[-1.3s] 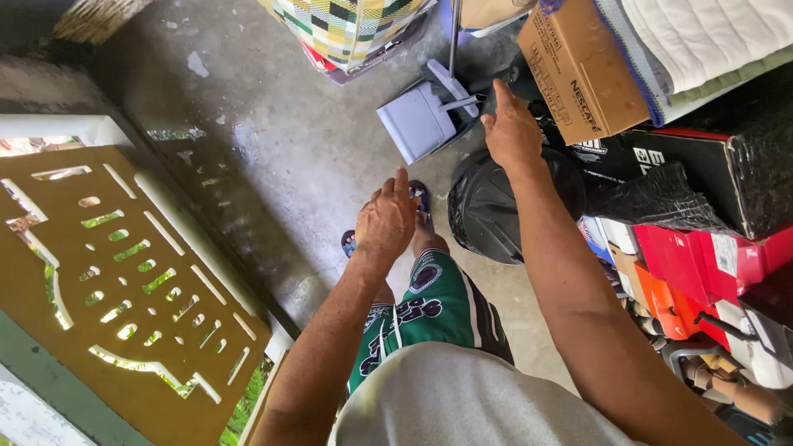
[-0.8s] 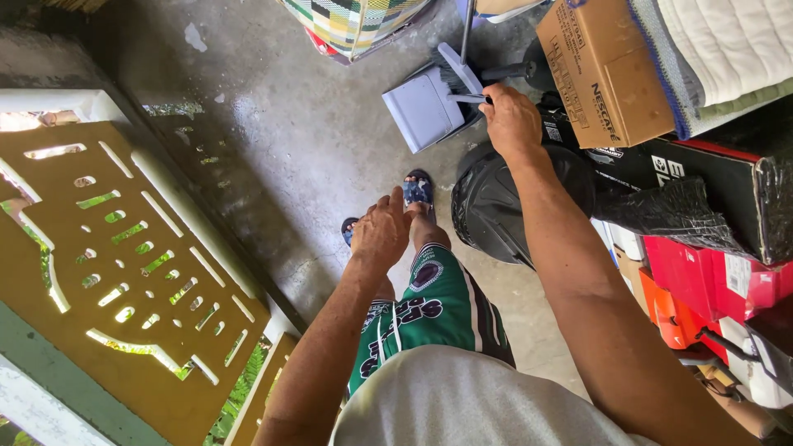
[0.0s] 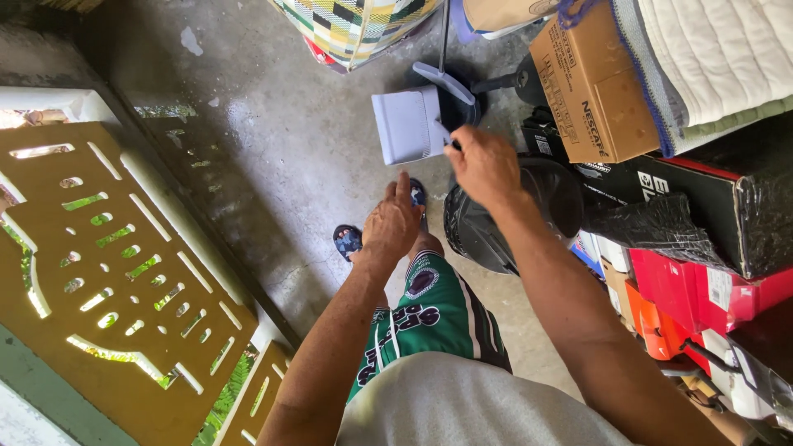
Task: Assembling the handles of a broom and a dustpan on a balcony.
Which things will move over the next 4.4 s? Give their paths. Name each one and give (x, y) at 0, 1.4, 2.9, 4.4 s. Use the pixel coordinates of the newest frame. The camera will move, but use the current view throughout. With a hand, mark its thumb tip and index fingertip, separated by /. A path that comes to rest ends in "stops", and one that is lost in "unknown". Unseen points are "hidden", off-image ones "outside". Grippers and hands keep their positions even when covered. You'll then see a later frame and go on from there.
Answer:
lavender long-handled dustpan: (410, 125) (386, 84) (329, 116) (204, 272)
lavender broom with metal handle: (442, 78) (443, 72) (392, 148) (254, 111)
left hand: (420, 208)/(397, 171) (386, 151)/(385, 142) (355, 188)/(355, 180) (254, 313)/(250, 306)
right hand: (449, 148)/(458, 141) (441, 4)/(443, 3) (448, 63)/(454, 61) (344, 178)/(346, 174)

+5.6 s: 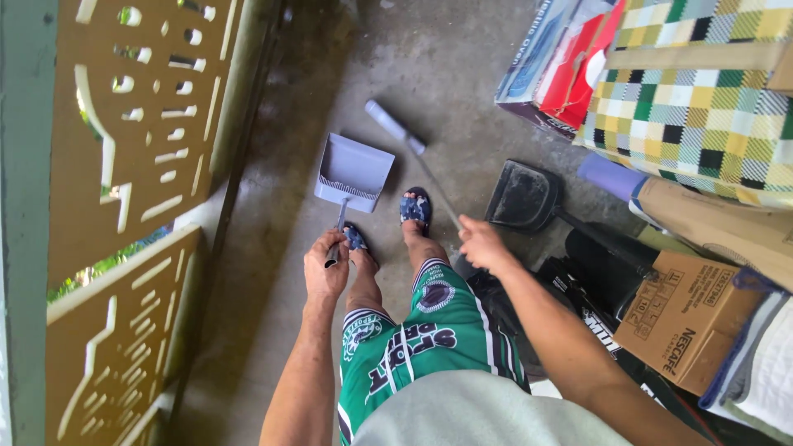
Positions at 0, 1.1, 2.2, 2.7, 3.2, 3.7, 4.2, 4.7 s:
lavender long-handled dustpan: (353, 175) (250, 265) (215, 312) (211, 342) (218, 333) (251, 286) (317, 221) (401, 180)
lavender broom with metal handle: (400, 134) (338, 124) (235, 206) (207, 279) (259, 197) (295, 196) (418, 191) (483, 121)
left hand: (344, 246)/(342, 238) (271, 325)/(267, 318) (243, 366)/(239, 361) (242, 393)/(238, 389) (237, 387)/(234, 382) (245, 349)/(245, 343) (292, 294)/(292, 288) (348, 247)/(349, 240)
right hand: (461, 232)/(460, 218) (383, 202)/(385, 196) (320, 256)/(320, 255) (283, 319)/(281, 305) (318, 266)/(320, 257) (369, 274)/(370, 259) (429, 280)/(428, 273) (457, 209)/(455, 215)

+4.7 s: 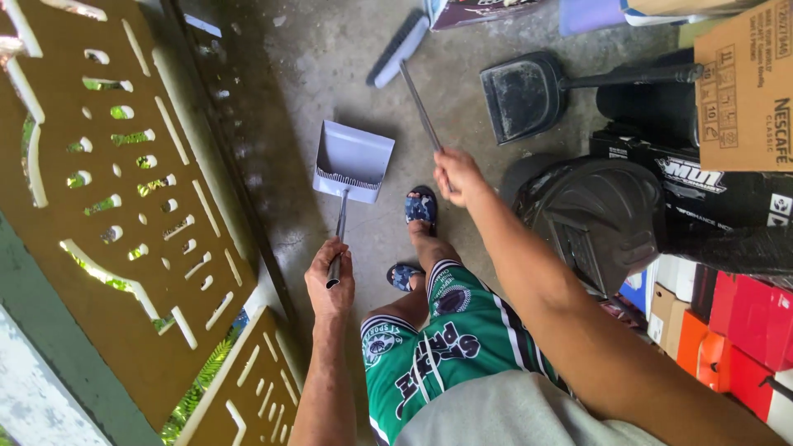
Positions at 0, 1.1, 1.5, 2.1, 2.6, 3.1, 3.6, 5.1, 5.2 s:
lavender long-handled dustpan: (352, 164) (333, 109) (355, 113) (377, 134) (393, 114) (417, 149) (432, 197) (457, 255) (458, 248)
lavender broom with metal handle: (400, 56) (438, 124) (448, 101) (482, 246) (450, 271) (480, 266) (447, 342) (455, 245) (465, 230)
left hand: (345, 254)/(343, 247) (274, 149)/(280, 145) (292, 161)/(302, 158) (329, 166)/(338, 165) (358, 162)/(366, 162) (394, 175)/(401, 175) (429, 241)/(437, 238) (444, 326)/(456, 326) (448, 319)/(470, 318)
right hand: (436, 154)/(438, 160) (408, 230)/(408, 221) (401, 199)/(403, 190) (400, 322)/(403, 313) (383, 354)/(388, 341) (396, 348)/(404, 335) (357, 372)/(355, 368) (354, 326)/(364, 313) (368, 300)/(377, 289)

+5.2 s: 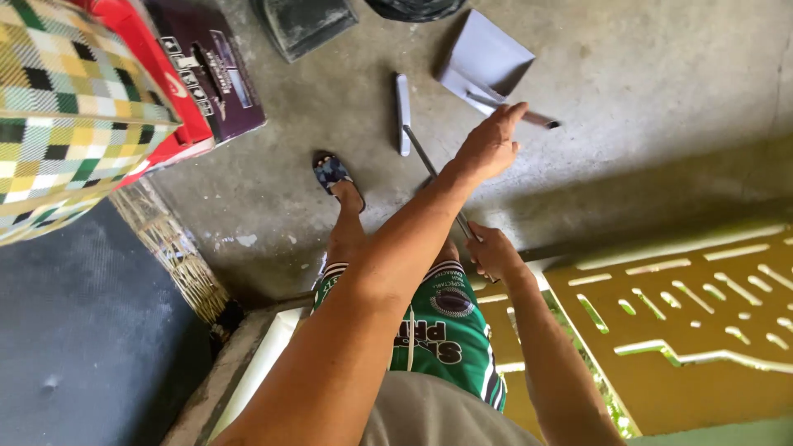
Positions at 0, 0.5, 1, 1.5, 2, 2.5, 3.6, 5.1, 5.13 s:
lavender broom with metal handle: (403, 119) (308, 45) (312, 93) (260, 4) outside outside outside outside outside
black dustpan: (305, 25) (305, 25) (299, 28) (293, 32) (298, 126) (319, 141) (319, 140) (319, 121) (320, 122)
left hand: (515, 141)/(519, 109) outside unknown
right hand: (468, 244)/(467, 224) (382, 201)/(388, 178) (379, 239)/(386, 217) (361, 231)/(372, 195) (283, 84)/(278, 66) (279, 50)/(263, 33) (271, 18)/(274, 5) (321, 82)/(328, 91) (328, 93)/(334, 100)

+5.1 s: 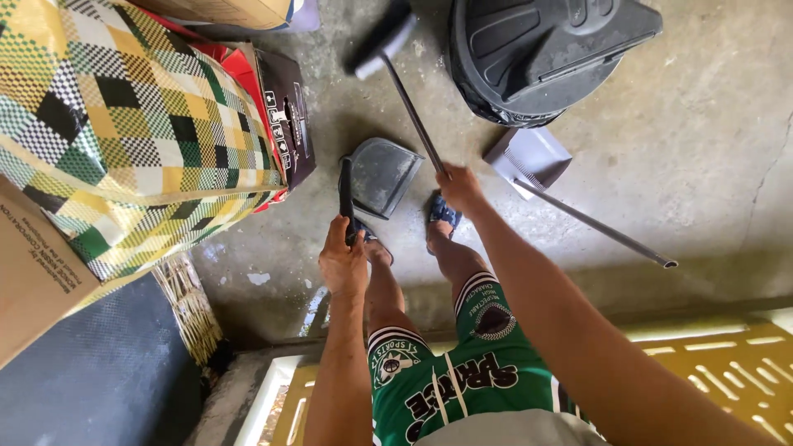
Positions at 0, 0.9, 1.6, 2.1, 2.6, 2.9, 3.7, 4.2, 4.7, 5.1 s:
lavender broom with metal handle: (382, 46) (362, 99) (338, 133) (398, 162) (361, 133) (453, 174) (478, 194) (455, 138) (436, 135) (449, 136)
black dustpan: (380, 176) (376, 185) (353, 214) (361, 211) (361, 208) (363, 203) (381, 135) (380, 65) (372, 57) (369, 61)
left hand: (360, 228)/(346, 214) (340, 261)/(325, 250) (323, 291)/(306, 283) (323, 293)/(307, 281) (331, 287)/(314, 275) (333, 286)/(320, 274) (365, 169)/(367, 154) (358, 58)/(367, 41) outside outside
right hand: (437, 172)/(439, 177) (432, 229)/(430, 226) (432, 246)/(434, 230) (475, 268)/(477, 254) (444, 227)/(446, 220) (523, 286)/(525, 275) (555, 318)/(556, 300) (519, 277)/(522, 262) (511, 280)/(515, 266) (519, 294)/(525, 275)

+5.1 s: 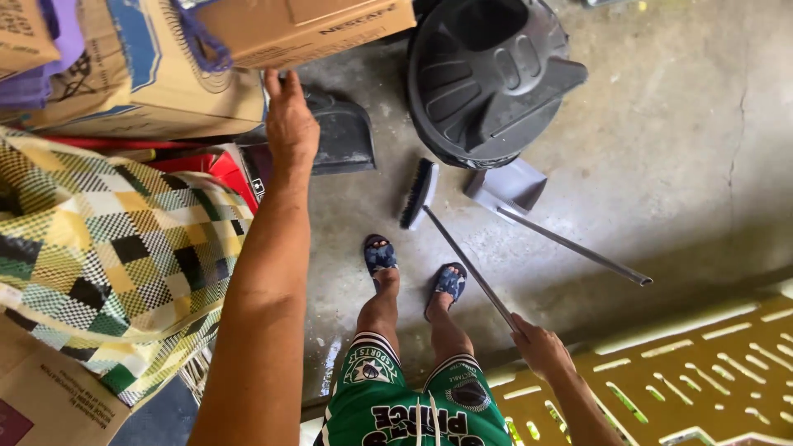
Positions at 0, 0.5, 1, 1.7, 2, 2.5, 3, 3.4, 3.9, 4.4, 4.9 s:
lavender broom with metal handle: (420, 196) (428, 203) (459, 210) (490, 217) (504, 213) (505, 207) (431, 190) (412, 214) (438, 213) (473, 197) (470, 176)
black lidded trash bin: (488, 77) (488, 77) (481, 112) (467, 141) (458, 165) (419, 223) (361, 279) (340, 303) (369, 281) (378, 270) (379, 267)
left hand: (297, 104)/(291, 65) (338, 126)/(319, 102) (443, 151)/(444, 151) (419, 170)/(416, 172) (407, 206)/(406, 208) (378, 277)/(376, 275) (339, 333)/(344, 333) (345, 362)/(347, 350) (427, 307)/(420, 309) (436, 281)/(439, 277) (464, 299)/(462, 291)
right hand: (514, 334)/(517, 313) (513, 347)/(516, 327) (541, 354)/(542, 334) (575, 358)/(574, 339) (590, 350)/(590, 330) (601, 355)/(601, 332) (541, 308)/(542, 286) (530, 297)/(529, 279) (579, 300)/(576, 277) (589, 297)/(586, 273) (563, 258)/(559, 244)

